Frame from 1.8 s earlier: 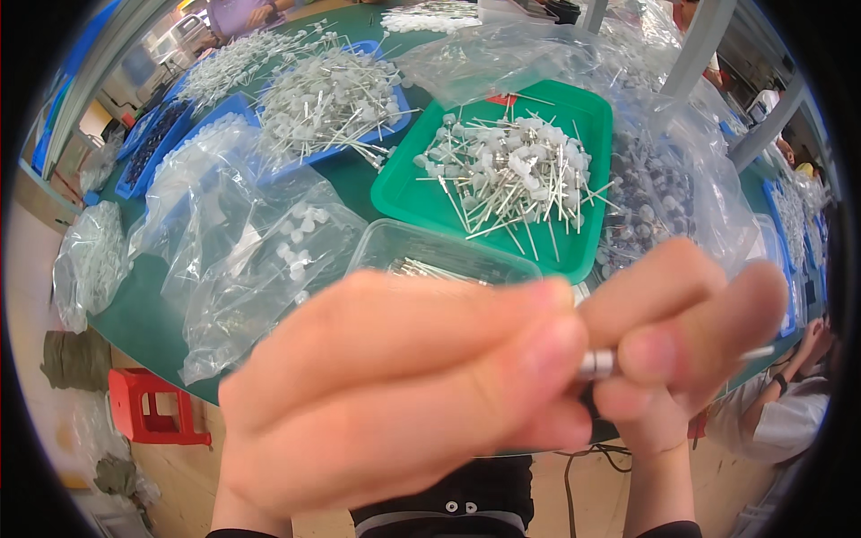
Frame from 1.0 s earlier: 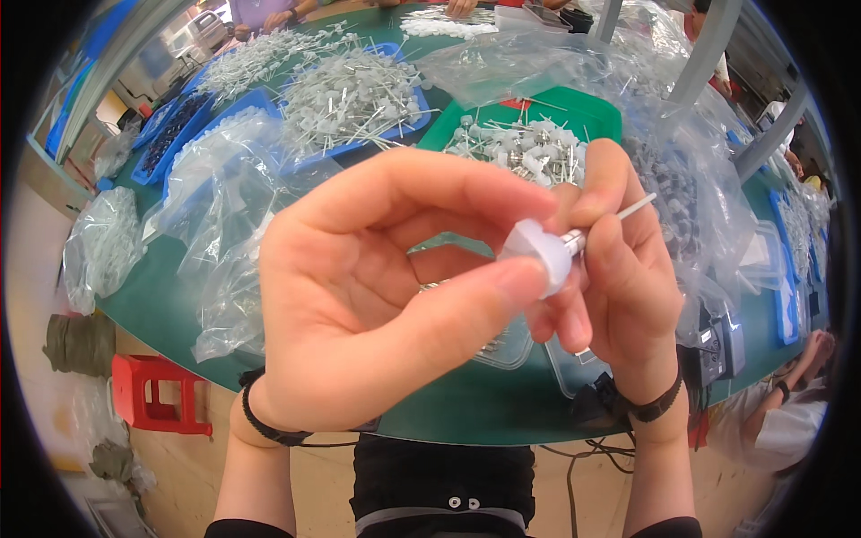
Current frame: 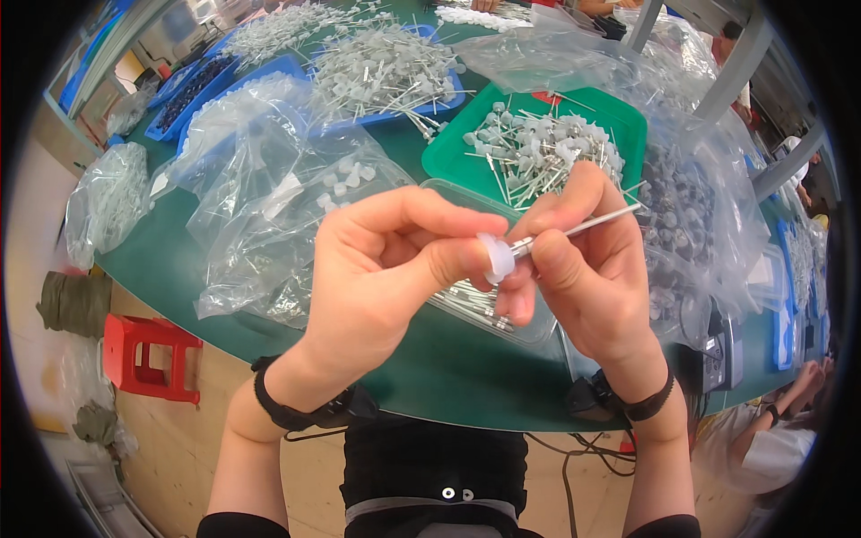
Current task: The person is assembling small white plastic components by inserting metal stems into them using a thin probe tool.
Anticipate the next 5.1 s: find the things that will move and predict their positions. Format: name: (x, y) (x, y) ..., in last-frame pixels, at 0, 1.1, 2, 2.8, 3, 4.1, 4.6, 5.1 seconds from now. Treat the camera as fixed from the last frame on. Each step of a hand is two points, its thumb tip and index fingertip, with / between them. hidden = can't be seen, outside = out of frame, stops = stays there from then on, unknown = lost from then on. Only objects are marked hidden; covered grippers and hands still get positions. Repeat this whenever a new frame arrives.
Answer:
white plastic cap: hidden hidden hidden (566, 230) (560, 231) (572, 231) (587, 241) (586, 239)
metal stem with white lead: hidden hidden (532, 246) (681, 204) (684, 222) (681, 236) (696, 271) (691, 269)
left hand: (478, 251)/(489, 224) (321, 191)/(313, 177) (330, 179)/(320, 171) (576, 246)/(557, 198) (547, 262)/(564, 191) (539, 276)/(554, 174) (572, 307)/(558, 200) (588, 318)/(575, 209)
right hand: (549, 240)/(560, 222) (490, 313)/(476, 287) (544, 253)/(544, 246) (679, 215)/(671, 194) (663, 236)/(670, 203) (679, 247)/(691, 217) (663, 261)/(696, 255) (653, 271)/(693, 259)

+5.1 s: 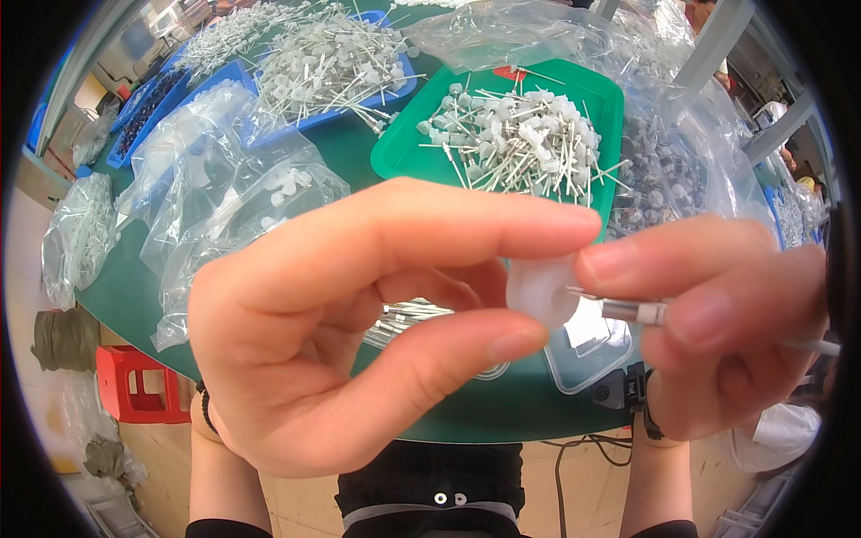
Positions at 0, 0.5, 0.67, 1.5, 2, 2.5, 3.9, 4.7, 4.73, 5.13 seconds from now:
white plastic cap: (543, 291) (539, 279) (553, 282) (552, 278) (550, 290) (566, 327) (559, 351) (513, 289) (526, 276) (476, 286)
metal stem with white lead: (700, 323) (696, 298) (705, 293) (701, 290) (706, 322) (717, 353) (706, 356) (667, 292) (674, 275) (582, 244)
left hand: (541, 411)/(530, 238) (490, 363)/(452, 175) (519, 391)/(485, 182) (565, 368)/(531, 208) (570, 357)/(525, 234) (571, 396)/(535, 282) (541, 421)/(539, 276) (517, 343)/(522, 205) (526, 355)/(521, 199) (413, 273)/(473, 212)
right hand: (644, 321)/(704, 311) (659, 305)/(716, 274) (675, 309)/(727, 261) (650, 317)/(710, 261) (630, 315)/(675, 298) (618, 330)/(656, 340) (632, 428)/(711, 325) (589, 333)/(649, 255) (597, 325)/(653, 239) (587, 239)/(555, 217)

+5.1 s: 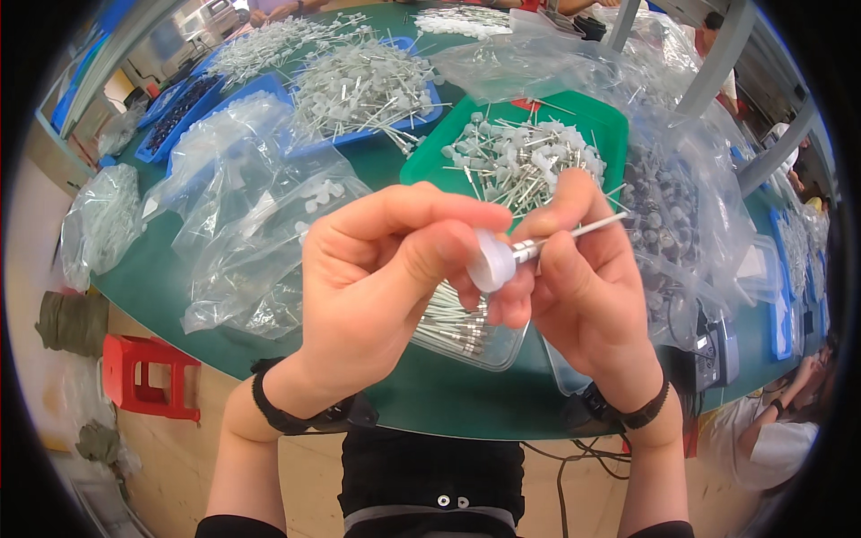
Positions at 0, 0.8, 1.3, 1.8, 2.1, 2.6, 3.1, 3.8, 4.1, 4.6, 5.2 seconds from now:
white plastic cap: hidden hidden hidden (337, 186) (445, 159) (492, 186) (544, 275) (556, 275) (549, 270) stops
metal stem with white lead: hidden hidden hidden hidden (504, 243) (670, 163) (653, 226) (705, 251) (696, 259) (689, 269) (691, 284)
left hand: (450, 247)/(490, 209) (304, 251)/(299, 227) (307, 218)/(306, 203) (339, 201)/(344, 175) (421, 167)/(453, 124) (491, 193)/(507, 154) (532, 320)/(538, 245) (564, 337)/(543, 230) (578, 301)/(539, 221) (571, 300)/(531, 220) (566, 312)/(535, 226)
right hand: (567, 230)/(547, 218) (467, 307)/(461, 283) (470, 290)/(472, 269) (477, 282)/(476, 275) (514, 248)/(521, 242) (682, 151)/(635, 127) (752, 168)/(680, 217) (711, 279)/(692, 221) (686, 307)/(682, 233) (665, 318)/(676, 248) (638, 287)/(667, 258)

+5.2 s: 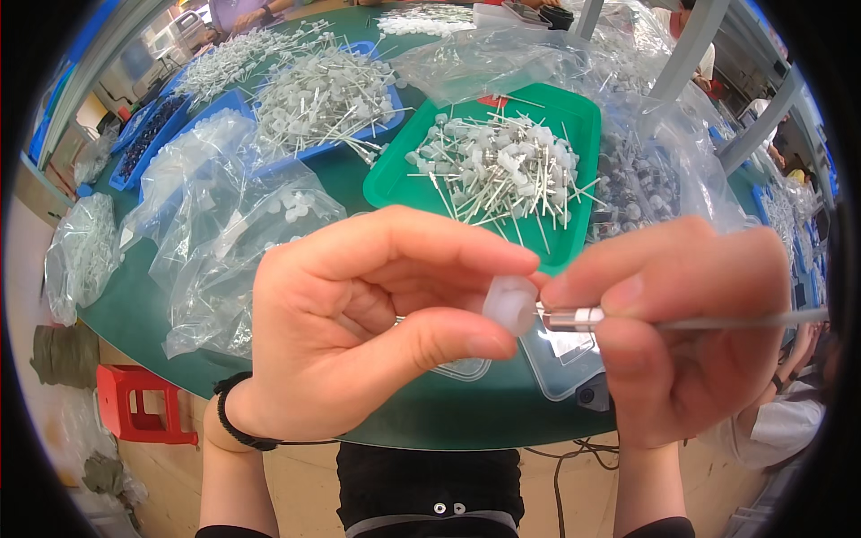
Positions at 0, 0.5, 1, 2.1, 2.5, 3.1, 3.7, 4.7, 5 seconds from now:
white plastic cap: (510, 304) (502, 304) (493, 301) (492, 324) (481, 325) (461, 355) hidden hidden hidden
metal stem with white lead: (679, 321) (671, 311) (662, 301) (645, 330) (619, 325) (584, 315) hidden hidden hidden
white plastic cap: hidden hidden hidden hidden hidden hidden hidden (336, 189) (431, 207)
left hand: (525, 362)/(494, 249) (516, 343)/(489, 242) (517, 346)/(484, 244) (516, 391)/(484, 257) (480, 360)/(473, 281) (441, 433)/(469, 291) (297, 287)/(293, 270) (331, 208)/(333, 182) (402, 255)/(412, 154)
right hand: (611, 334)/(651, 283) (639, 401)/(654, 275) (619, 393)/(640, 273) (551, 425)/(615, 301) (534, 411)/(600, 310) (568, 375)/(571, 280) (526, 164)/(532, 129) (469, 315)/(468, 305) (475, 309)/(469, 304)

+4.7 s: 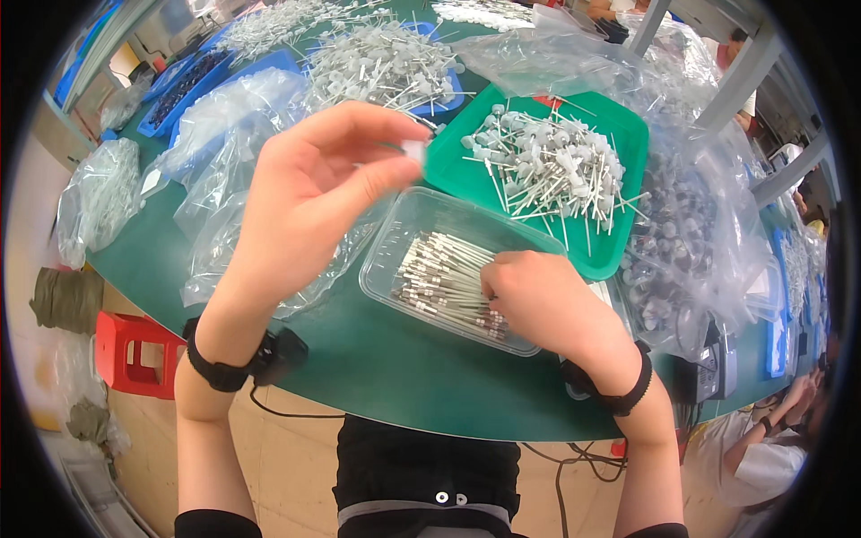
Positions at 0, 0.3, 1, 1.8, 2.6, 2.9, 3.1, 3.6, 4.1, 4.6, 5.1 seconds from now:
white plastic cap: (414, 152) (565, 177) (584, 235) (606, 293) (600, 302) (605, 307) (605, 314) (605, 319) (598, 332) (592, 338) (611, 323)
metal stem with white lead: hidden hidden (698, 211) (733, 300) (726, 324) (729, 324) (732, 320) (735, 327) (723, 346) (718, 333) (720, 322)
left hand: (407, 169)/(411, 145) (535, 216)/(549, 127) (576, 293)/(580, 191) (581, 360)/(595, 256) (596, 350)/(602, 262) (603, 353)/(604, 265) (592, 355)/(605, 268) (579, 341)/(612, 276) (586, 369)/(597, 304) (565, 367)/(600, 318) (601, 380)/(600, 266)
right hand: (504, 303)/(504, 293) (509, 298)/(505, 292) (724, 215)/(711, 177) (745, 309)/(726, 276) (713, 312)/(724, 285) (703, 335)/(719, 291) (701, 343)/(722, 283) (705, 371)/(718, 293) (623, 345)/(673, 317) (617, 371)/(672, 320) (644, 395)/(702, 303)

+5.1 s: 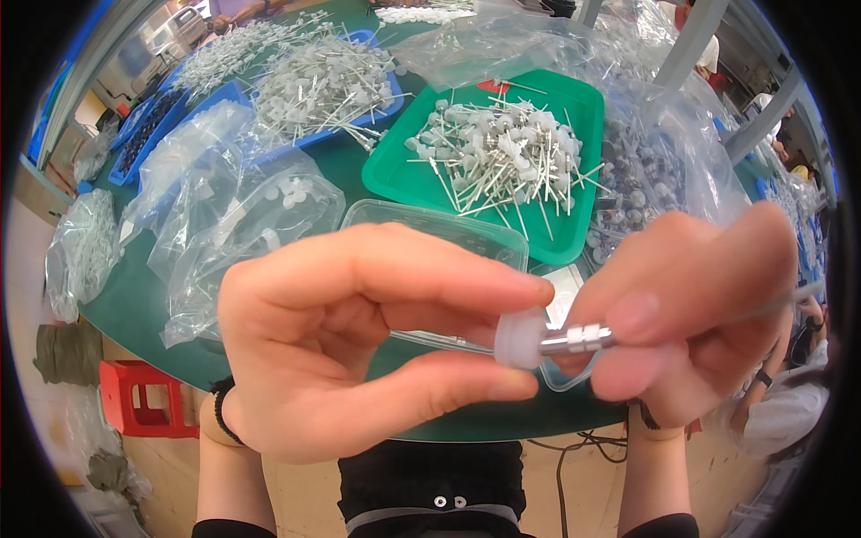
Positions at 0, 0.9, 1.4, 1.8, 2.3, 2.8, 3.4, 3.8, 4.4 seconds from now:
white plastic cap: (519, 338) (488, 314) (424, 272) hidden hidden hidden hidden hidden hidden
metal stem with white lead: (675, 321) (642, 294) (485, 219) hidden hidden hidden hidden hidden hidden
white plastic cap: hidden hidden hidden hidden hidden hidden (289, 212) (451, 214) (484, 247)
metal stem with white lead: hidden hidden hidden hidden hidden hidden (447, 258) (600, 157) (708, 215)
left hand: (514, 403)/(499, 271) (469, 353)/(477, 286) (312, 225)/(341, 199) (263, 259)/(253, 253) (295, 201)/(285, 181) (285, 214)/(265, 197) (287, 226)/(292, 196) (400, 228)/(457, 127) (494, 325)/(472, 189)
right hand: (571, 421)/(650, 297) (578, 383)/(616, 264) (501, 214)/(489, 221) (526, 139)/(533, 108) (494, 154)/(501, 132) (442, 277)/(444, 264) (486, 262)/(485, 256) (649, 245)/(647, 111) (790, 153)/(691, 179)

